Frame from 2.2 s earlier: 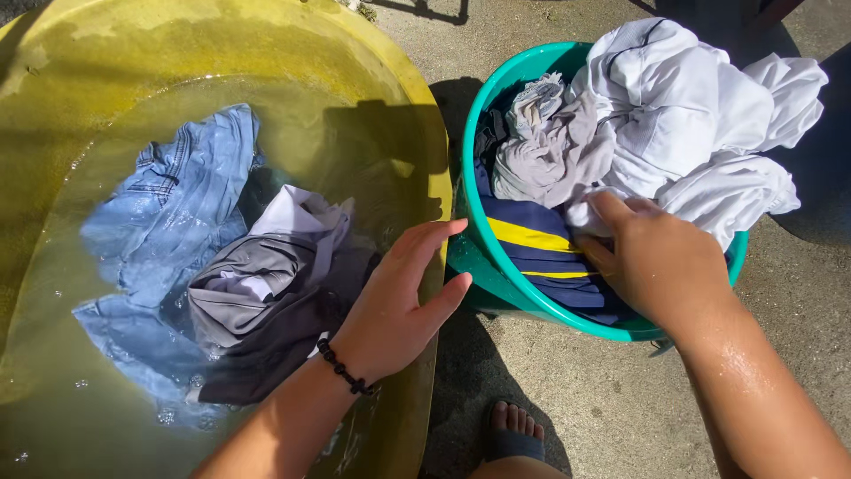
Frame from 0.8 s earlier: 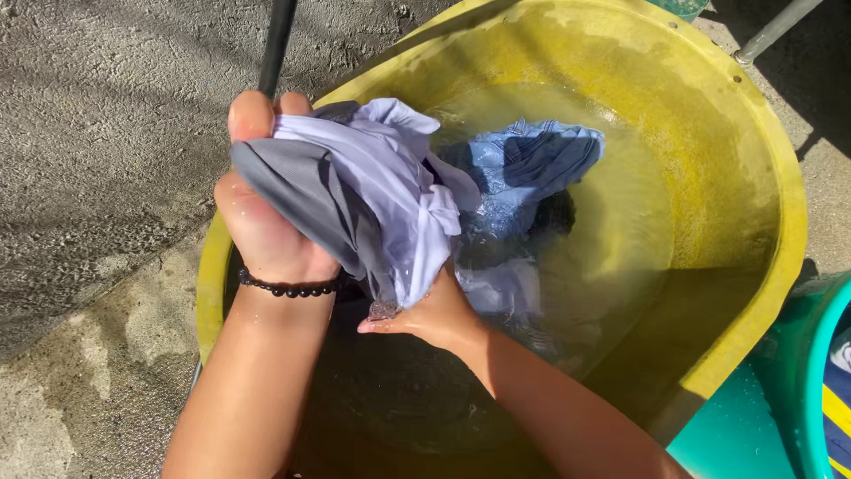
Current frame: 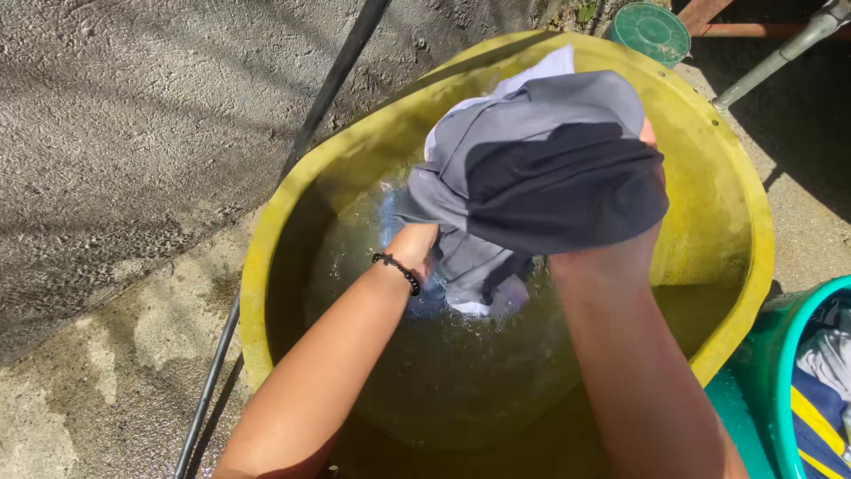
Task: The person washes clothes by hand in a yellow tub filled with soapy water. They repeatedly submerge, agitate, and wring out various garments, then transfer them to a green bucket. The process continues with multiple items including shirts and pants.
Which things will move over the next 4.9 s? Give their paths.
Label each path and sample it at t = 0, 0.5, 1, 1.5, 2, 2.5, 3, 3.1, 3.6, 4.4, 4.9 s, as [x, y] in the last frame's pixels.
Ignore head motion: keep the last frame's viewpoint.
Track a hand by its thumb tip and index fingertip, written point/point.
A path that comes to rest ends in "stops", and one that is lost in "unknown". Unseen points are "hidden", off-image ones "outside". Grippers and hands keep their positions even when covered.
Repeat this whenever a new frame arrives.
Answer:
gray and white garment: [525, 180] [572, 192] [396, 195] [526, 181] [486, 218] [470, 168] [473, 191] [468, 197] [509, 240] [454, 181] [420, 141]
left hand: [432, 189]/[449, 196] [477, 202]/[506, 193] [377, 185]/[396, 167] [434, 165]/[458, 187] [409, 178]/[446, 180] [369, 162]/[412, 145] [431, 171]/[428, 157] [438, 176]/[428, 160] [500, 265]/[492, 223] [408, 177]/[410, 152] [377, 148]/[361, 120]
right hand: [641, 129]/[605, 96] [694, 149]/[665, 116] [422, 296]/[447, 195] [560, 186]/[544, 144] [584, 201]/[548, 164] [523, 178]/[482, 159] [532, 167]/[524, 141] [509, 176]/[516, 151] [525, 179]/[494, 162] [524, 181]/[477, 165] [544, 168]/[461, 146]

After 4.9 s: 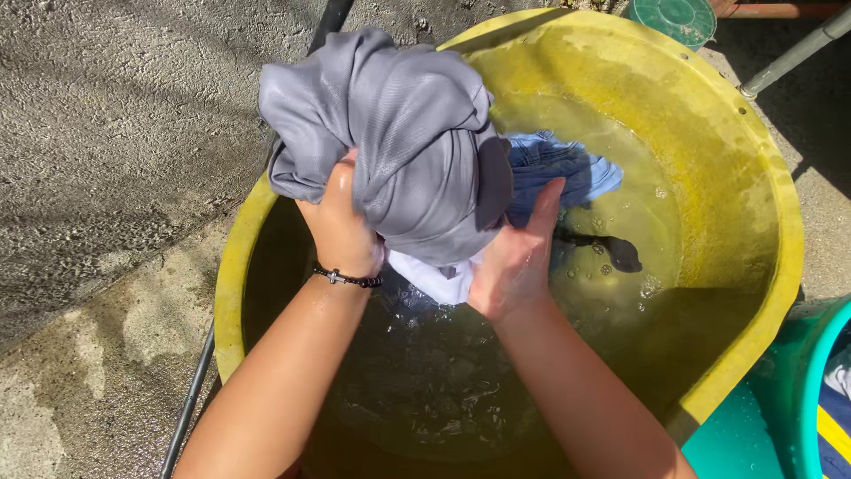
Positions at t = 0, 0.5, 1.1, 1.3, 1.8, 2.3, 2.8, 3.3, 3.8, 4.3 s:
gray and white garment: [399, 153] [476, 216] outside outside outside outside stops
teal garment: hidden hidden [766, 312] [766, 312] [766, 312] [766, 312] [533, 236] [584, 205] [456, 208] [362, 156]
light blue jeans: [558, 170] [558, 170] [558, 170] [558, 170] [558, 170] [494, 180] [492, 184] [437, 212] [533, 233] [533, 233]
left hand: [355, 157]/[340, 125] [469, 237]/[459, 214] [796, 398]/[800, 347] outside outside/[799, 398] [436, 269]/[456, 247] [392, 255]/[391, 237] [509, 299]/[495, 213] [406, 152]/[415, 130] [236, 72]/[297, 71]
right hand: [546, 183]/[454, 154] [488, 200]/[483, 188] outside outside outside [703, 326]/[724, 270] [511, 285]/[498, 250] [606, 132]/[635, 155] [549, 220]/[578, 158] [460, 184]/[458, 151]

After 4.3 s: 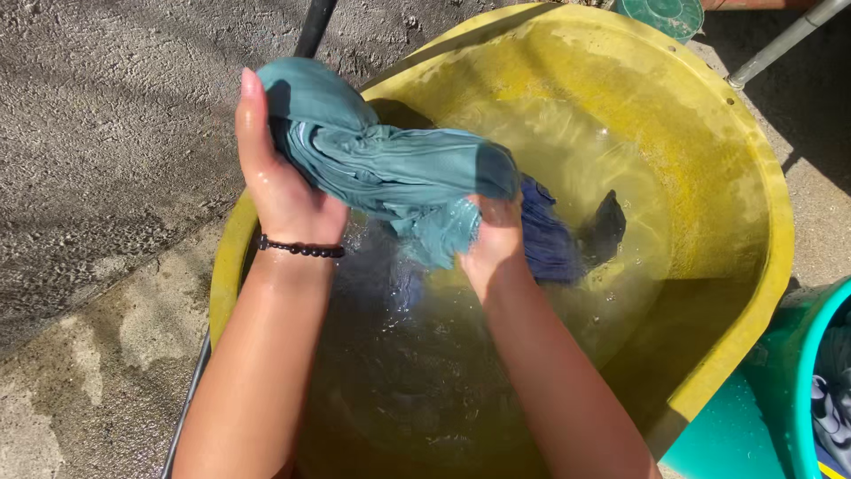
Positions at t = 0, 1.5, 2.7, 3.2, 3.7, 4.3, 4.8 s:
teal garment: [386, 166] [417, 205] [704, 299] outside [810, 342] stops
light blue jeans: [539, 237] [539, 237] [539, 237] [539, 237] [479, 237] [431, 240] [421, 266]
small black cloth: [605, 229] [605, 229] [605, 229] [605, 229] [605, 229] [541, 213] [498, 195]
left hand: [262, 90]/[316, 87] [371, 142]/[413, 151] [729, 324]/[710, 244] outside [534, 298]/[549, 255] [425, 325]/[436, 292] [446, 250]/[429, 229]
right hand: [467, 190]/[463, 159] [499, 196]/[494, 154] outside outside [713, 278]/[704, 233] [522, 246]/[523, 234] [531, 141]/[498, 163]

